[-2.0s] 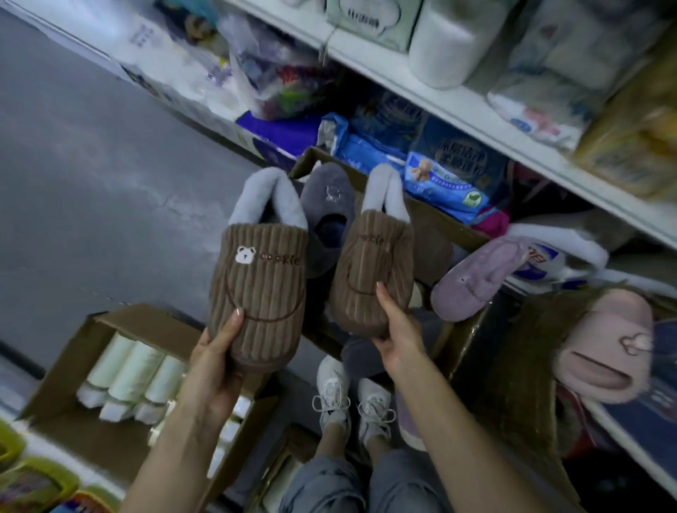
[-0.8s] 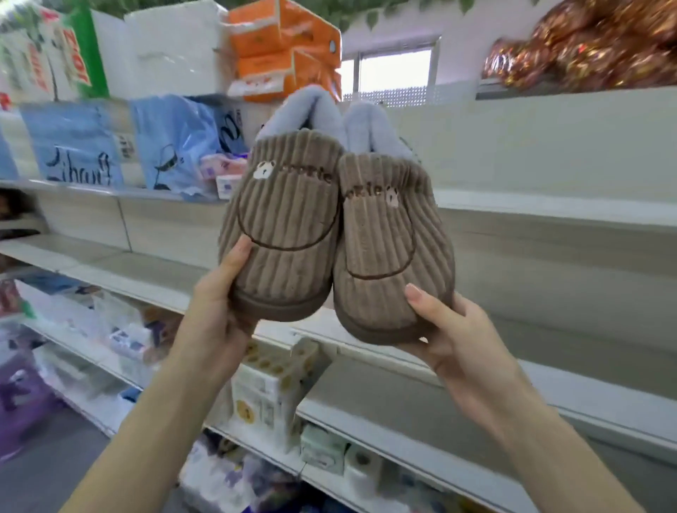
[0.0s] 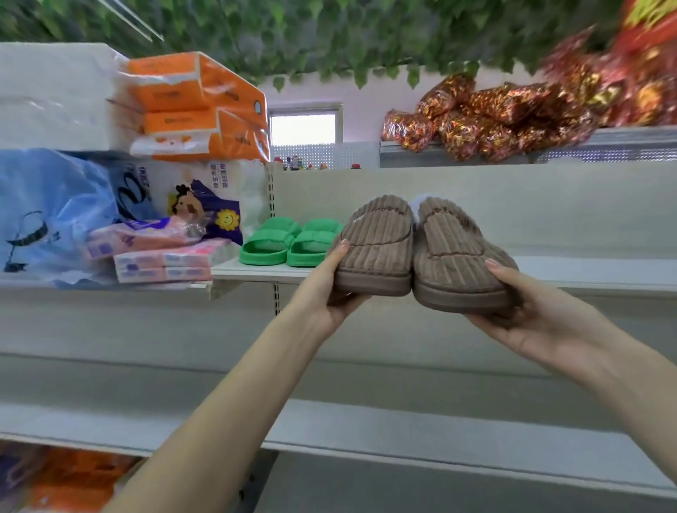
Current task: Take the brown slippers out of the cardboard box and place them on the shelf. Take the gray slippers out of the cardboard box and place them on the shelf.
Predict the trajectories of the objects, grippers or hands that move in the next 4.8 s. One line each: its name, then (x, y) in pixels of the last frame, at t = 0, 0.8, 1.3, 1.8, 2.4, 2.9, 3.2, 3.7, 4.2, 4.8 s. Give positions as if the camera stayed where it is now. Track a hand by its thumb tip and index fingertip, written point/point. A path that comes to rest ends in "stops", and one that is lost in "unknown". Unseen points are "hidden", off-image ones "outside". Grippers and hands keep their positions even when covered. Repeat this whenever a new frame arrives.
brown ribbed slipper with bear: (377, 245) (405, 236) (393, 232) (401, 234) (396, 286) hidden hidden hidden hidden hidden
brown ribbed slipper with bear: (457, 256) (476, 243) (462, 239) (464, 242) (477, 290) hidden hidden hidden hidden hidden
left hand: (356, 244)/(363, 250) (415, 260)/(406, 218) (398, 249)/(387, 218) (406, 263)/(389, 228) (368, 462)/(366, 389) outside outside outside outside outside
right hand: (513, 285)/(473, 268) (492, 271)/(478, 226) (471, 266)/(466, 227) (467, 275)/(471, 230) (435, 467)/(410, 384) outside outside outside outside outside

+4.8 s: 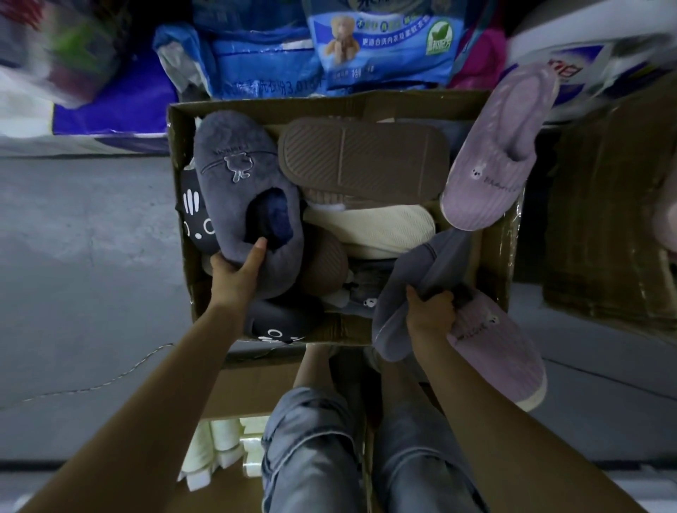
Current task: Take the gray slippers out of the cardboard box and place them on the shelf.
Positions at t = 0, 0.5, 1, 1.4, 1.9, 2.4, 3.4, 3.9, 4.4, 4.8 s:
gray plush slipper with rabbit: (420, 288) (422, 299) (321, 292) (267, 300) (208, 376) outside (49, 256) outside hidden hidden
gray plush slipper with rabbit: (249, 201) (249, 201) (249, 201) (249, 201) (249, 201) (247, 214) (208, 192) (225, 128) hidden hidden
left hand: (262, 239)/(235, 247) (258, 251)/(233, 269) (257, 175)/(271, 175) (230, 196)/(237, 196) (140, 381)/(172, 329) (1, 342)/(31, 318) (58, 301)/(102, 290) outside/(17, 268) unknown
right hand: (410, 286)/(442, 295) (442, 307)/(439, 307) (371, 310)/(352, 279) (331, 258)/(299, 268) (200, 353)/(207, 309) (202, 150)/(216, 119) (157, 126)/(177, 96) (266, 159)/(291, 122) unknown

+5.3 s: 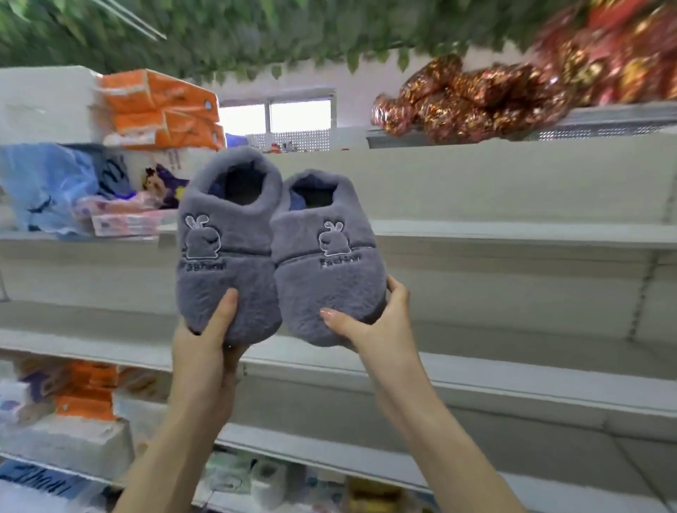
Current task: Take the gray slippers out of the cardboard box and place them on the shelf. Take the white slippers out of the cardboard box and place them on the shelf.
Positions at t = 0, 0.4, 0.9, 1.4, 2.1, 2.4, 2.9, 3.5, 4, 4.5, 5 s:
gray plush slipper with rabbit: (230, 245) (351, 198) (373, 205) (372, 206) (375, 204) (375, 205) (363, 207) hidden hidden hidden hidden
gray plush slipper with rabbit: (328, 257) (432, 206) (433, 208) (429, 210) (423, 208) (421, 208) (414, 207) hidden hidden hidden hidden
left hand: (232, 293)/(225, 276) (352, 214)/(357, 209) (378, 202)/(382, 225) (387, 230)/(392, 205) (388, 220)/(392, 202) (388, 220)/(391, 203) (347, 243)/(354, 216) (235, 458)/(246, 417) outside outside outside
right hand: (319, 315)/(366, 271) (425, 233)/(441, 222) (442, 201)/(448, 213) (418, 232)/(441, 200) (420, 227)/(439, 200) (417, 231)/(439, 202) (372, 269)/(379, 219) (277, 489)/(274, 430) outside outside outside

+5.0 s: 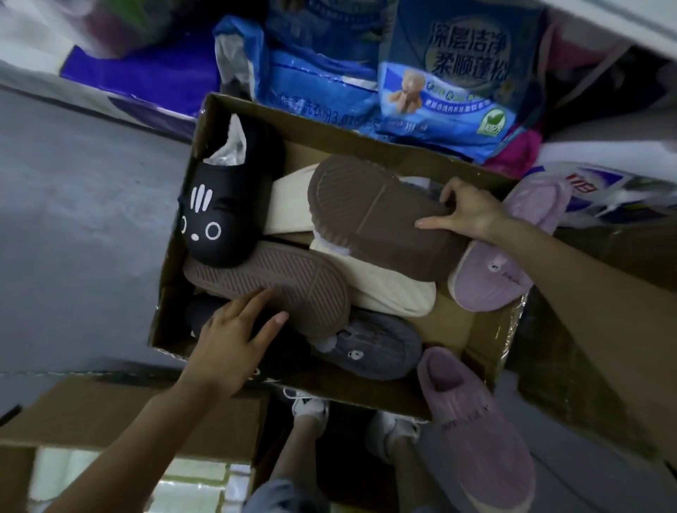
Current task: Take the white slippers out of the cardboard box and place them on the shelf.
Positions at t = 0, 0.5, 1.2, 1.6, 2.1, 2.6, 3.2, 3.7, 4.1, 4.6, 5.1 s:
brown fur-collared slipper with bear: (386, 219) (369, 232) (319, 265) (278, 275) (95, 296) (105, 359) (177, 309) (214, 320) (315, 324) (476, 323) (467, 318)
brown fur-collared slipper with bear: (275, 283) (275, 283) (275, 283) (275, 283) (275, 283) (281, 286) (420, 257) (342, 282) (338, 280) (333, 278) (335, 274)
left hand: (282, 318)/(273, 282) (322, 262)/(326, 254) (302, 252)/(312, 259) (249, 311)/(262, 282) (89, 345)/(104, 321) (89, 405)/(109, 372) (168, 374)/(182, 328) (215, 367)/(207, 336) (308, 365)/(298, 349) (350, 367)/(330, 372) (358, 340)/(351, 344)
right hand: (414, 220)/(441, 202) (393, 249)/(407, 227) (349, 281)/(332, 291) (304, 308)/(324, 270) (276, 284)/(296, 269) (304, 277)/(321, 274) (492, 269)/(487, 258) (368, 352)/(375, 332) (367, 400)/(352, 345) (497, 390)/(497, 337) (475, 378)/(476, 365)

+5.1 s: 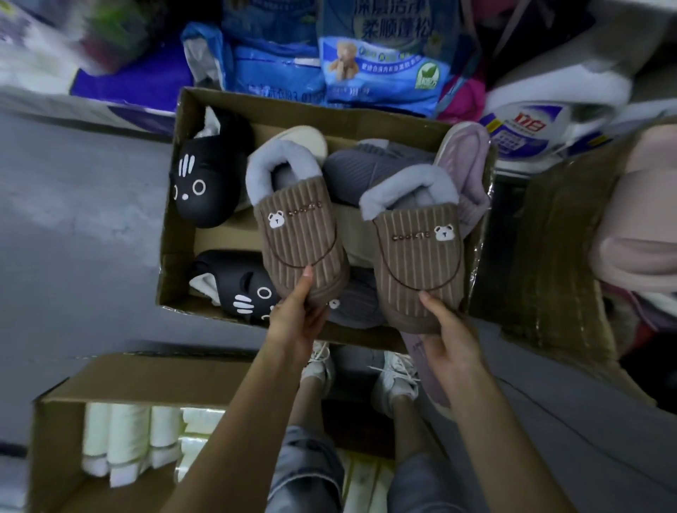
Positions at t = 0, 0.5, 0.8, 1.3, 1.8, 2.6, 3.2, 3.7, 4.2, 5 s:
left hand: (313, 270)/(314, 280) (371, 431)/(363, 397) unknown

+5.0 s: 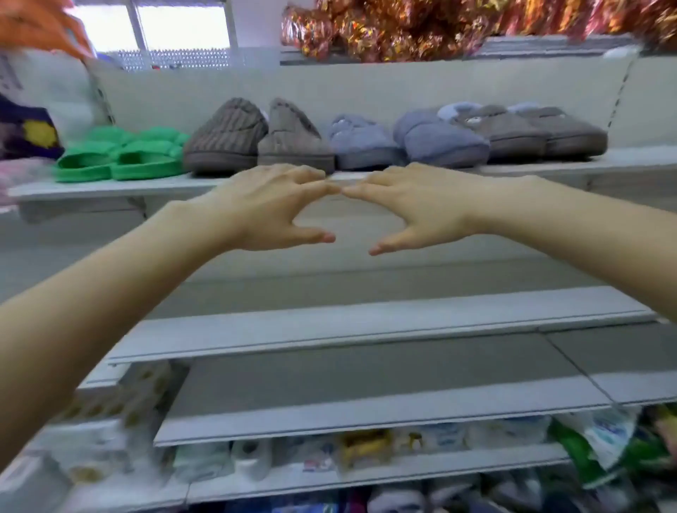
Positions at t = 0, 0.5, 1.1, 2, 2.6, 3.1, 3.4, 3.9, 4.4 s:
left hand: (338, 239)/(345, 185) (218, 456)/(218, 414) outside outside outside outside outside outside outside
right hand: (365, 249)/(338, 183) (276, 468)/(251, 415) outside outside outside outside outside outside outside

